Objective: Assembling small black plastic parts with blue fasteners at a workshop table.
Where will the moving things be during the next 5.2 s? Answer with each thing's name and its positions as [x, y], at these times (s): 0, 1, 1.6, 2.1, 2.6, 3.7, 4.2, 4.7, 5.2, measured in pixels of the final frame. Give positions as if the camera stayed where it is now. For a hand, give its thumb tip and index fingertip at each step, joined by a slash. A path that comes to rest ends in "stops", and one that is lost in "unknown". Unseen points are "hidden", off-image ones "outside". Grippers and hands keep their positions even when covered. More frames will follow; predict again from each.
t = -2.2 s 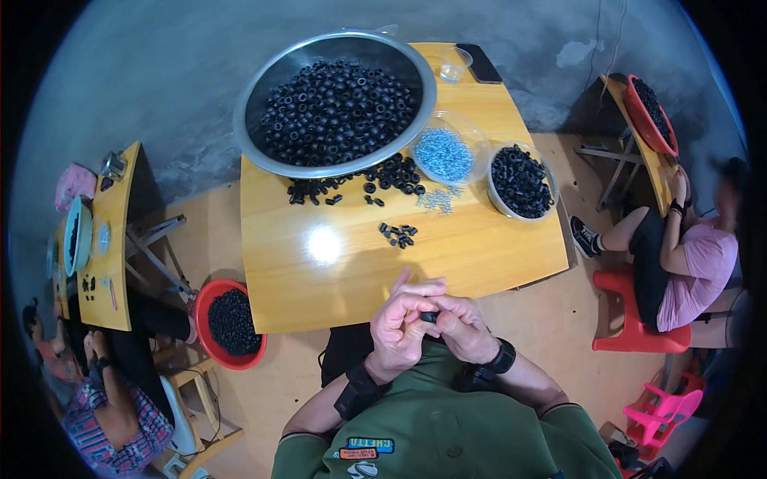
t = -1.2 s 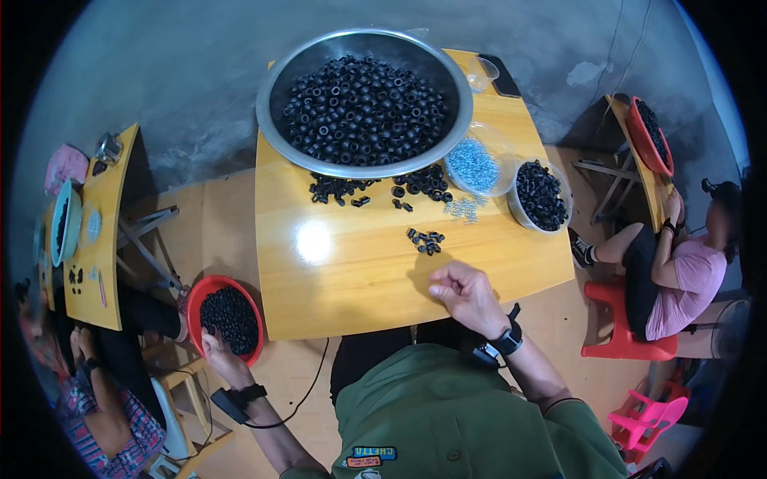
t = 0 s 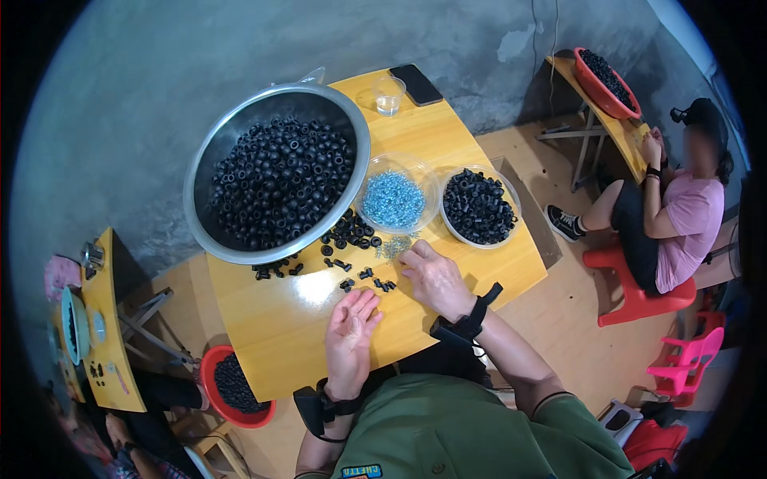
black ball-shaped cord lock shell: hidden hidden hidden hidden hidden [343, 338] [338, 340] [345, 343] [360, 348]
left hand: [355, 314]/[358, 291] [347, 332]/[352, 329] [331, 308]/[330, 304] [334, 305]/[334, 300] [347, 301]/[343, 289] [340, 340]/[344, 331] [336, 343]/[337, 330] [342, 346]/[346, 335] [358, 354]/[359, 344]
right hand: [412, 272]/[408, 262] [363, 340]/[357, 326] [386, 282]/[382, 267] [343, 263]/[333, 250] [341, 262]/[331, 250] [400, 292]/[395, 276] [356, 296]/[351, 291] [369, 340]/[366, 336] [377, 352]/[376, 349]

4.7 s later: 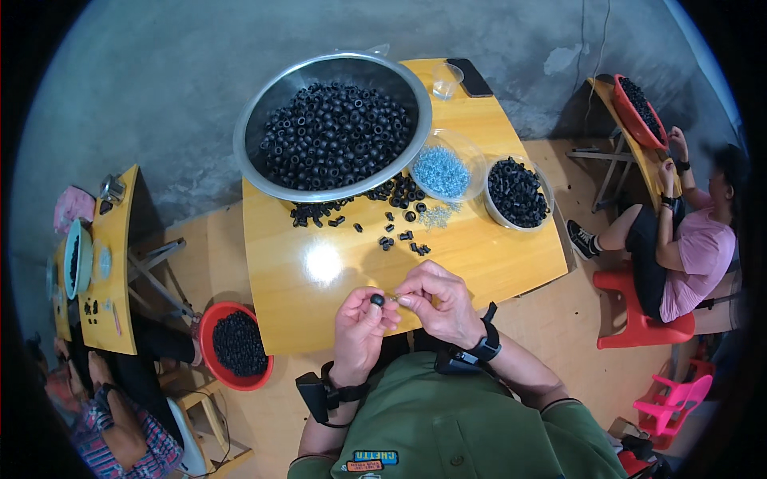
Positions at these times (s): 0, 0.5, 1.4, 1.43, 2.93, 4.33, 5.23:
black ball-shaped cord lock shell: [376, 299] [392, 306] [401, 304] [402, 304] [389, 296] [417, 315] [425, 329]
small metal spring: [393, 298] [405, 308] [412, 306] [411, 306] hidden hidden hidden
small black plastic plunger: [425, 248] [425, 248] [425, 248] [425, 248] [433, 247] [426, 318] [432, 329]
left hand: [373, 302]/[378, 292] [390, 311]/[391, 302] [395, 311]/[399, 300] [397, 311]/[401, 300] [390, 298]/[391, 290] [420, 317]/[416, 311] [431, 332]/[425, 326]
right hand: [404, 297]/[403, 292] [412, 310]/[411, 306] [421, 307]/[420, 302] [420, 307]/[420, 302] [441, 252]/[439, 244] [434, 313]/[431, 309] [436, 332]/[436, 329]

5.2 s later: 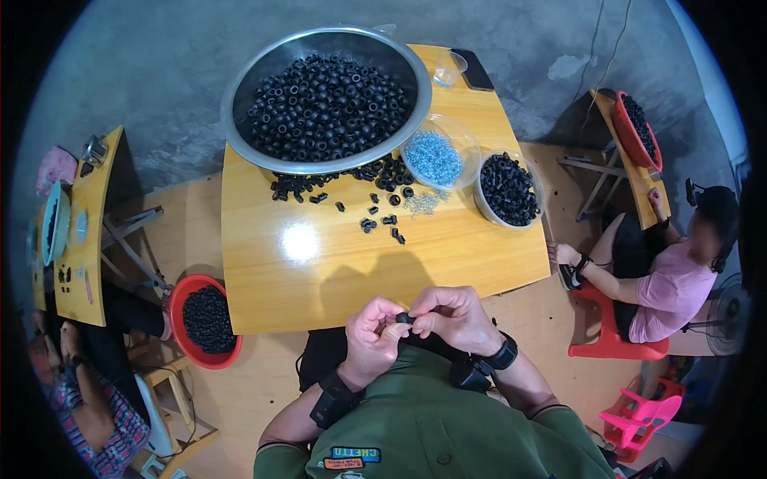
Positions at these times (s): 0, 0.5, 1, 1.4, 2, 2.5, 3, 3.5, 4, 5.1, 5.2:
black ball-shaped cord lock shell: [403, 319] [401, 319] [387, 296] [232, 318] hidden hidden hidden hidden hidden hidden hidden
left hand: [408, 322]/[403, 315] [410, 318]/[402, 313] [396, 297]/[395, 287] [236, 325]/[236, 310] [177, 339]/[189, 332] [255, 286]/[269, 275] [362, 266]/[374, 251] [362, 245]/[383, 235] [353, 253]/[378, 244] [368, 266]/[390, 263] [368, 264]/[390, 260]
right hand: [414, 323]/[414, 320] [408, 320]/[396, 322] [395, 285]/[383, 298] [389, 294]/[382, 293] [402, 295]/[396, 290] [414, 249]/[422, 233] [429, 238]/[436, 224] [412, 227]/[416, 214] [411, 227]/[412, 215] [425, 283]/[425, 279] [425, 274]/[425, 270]

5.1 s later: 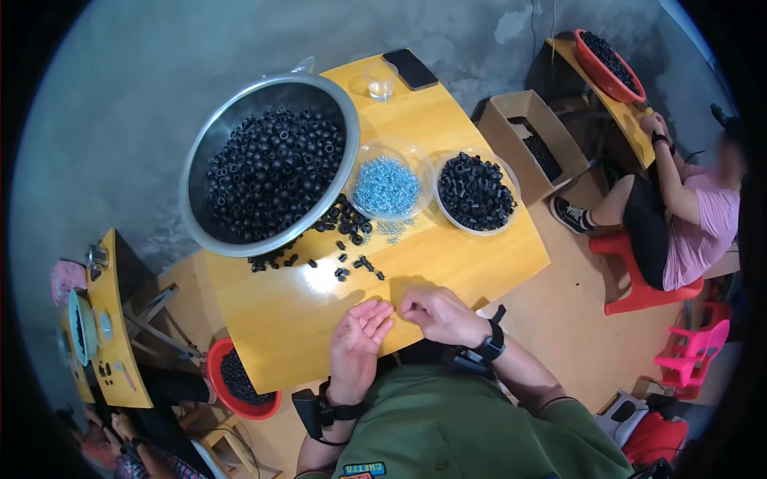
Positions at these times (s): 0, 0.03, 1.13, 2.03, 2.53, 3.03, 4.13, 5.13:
black ball-shaped cord lock shell: [356, 238] [356, 238] [358, 255] [370, 339] [384, 344] [370, 350] [344, 325] hidden
small black plastic plunger: [380, 275] [380, 275] [380, 275] [380, 275] [380, 275] [380, 275] hidden [395, 351]
left hand: [348, 316]/[373, 303] [348, 314]/[373, 301] [344, 301]/[369, 281] [371, 338]/[377, 332] [388, 345]/[390, 337] [373, 346]/[379, 335] [340, 330]/[349, 322] outside
right hand: [413, 313]/[412, 310] [410, 305]/[409, 301] [368, 264]/[368, 250] [407, 325]/[395, 320] [401, 340]/[394, 341] [384, 354]/[376, 345] [386, 283]/[385, 272] [402, 350]/[392, 345]

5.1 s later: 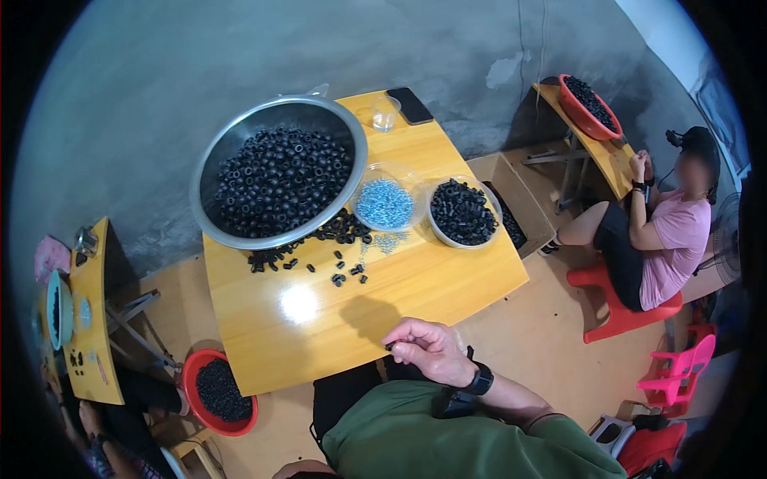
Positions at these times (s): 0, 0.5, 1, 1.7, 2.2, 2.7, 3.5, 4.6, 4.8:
black ball-shaped cord lock shell: hidden hidden hidden [373, 342] [378, 351] [382, 349] [392, 353] [377, 335] [362, 325]
left hand: outside outside outside [371, 344]/[377, 337] [381, 354]/[382, 347] [390, 352]/[389, 347] [401, 355]/[396, 352] [384, 336]/[385, 326] [364, 328]/[368, 318]
right hand: [396, 346]/[386, 341] [393, 345]/[383, 341] [394, 343]/[385, 338] [397, 337]/[393, 334] [397, 345]/[391, 341] [398, 349]/[395, 345] [400, 351]/[405, 352] [381, 327]/[369, 333] [374, 316]/[364, 331]

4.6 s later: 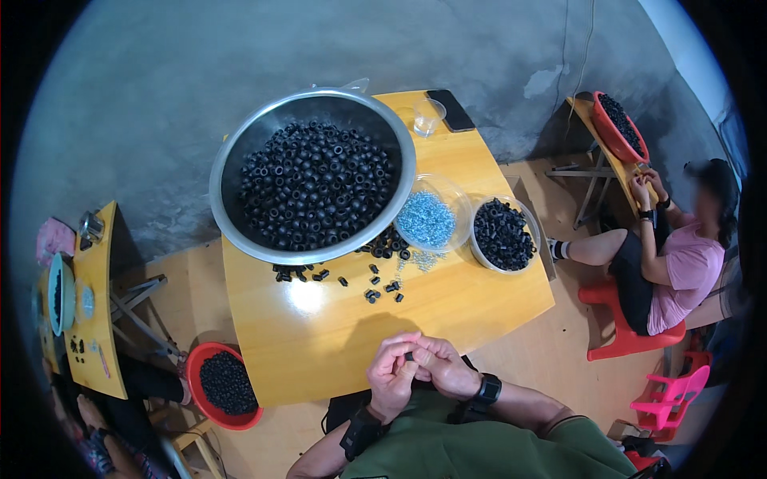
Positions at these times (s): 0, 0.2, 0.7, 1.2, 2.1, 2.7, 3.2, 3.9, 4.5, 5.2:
black ball-shaped cord lock shell: [409, 356] [394, 345] [375, 355] hidden hidden hidden hidden hidden hidden hidden
black ball-shaped cord lock shell: hidden hidden hidden hidden hidden hidden hidden [375, 264] [410, 322] [397, 366]
left hand: [416, 357]/[417, 347] [396, 348]/[399, 338] [382, 363]/[378, 353] [280, 412]/[273, 399] [340, 344]/[344, 331] [397, 338]/[394, 324] [426, 354]/[428, 334] [421, 345]/[421, 323] [394, 343]/[396, 325] [386, 370]/[385, 363]
right hand: [414, 349]/[401, 354] [408, 337]/[396, 351] [398, 362]/[386, 350] [405, 383]/[392, 364] [405, 311]/[409, 302] [417, 275]/[409, 252] [412, 274]/[408, 261] [393, 278]/[391, 265] [414, 327]/[407, 312] [418, 372]/[409, 351]

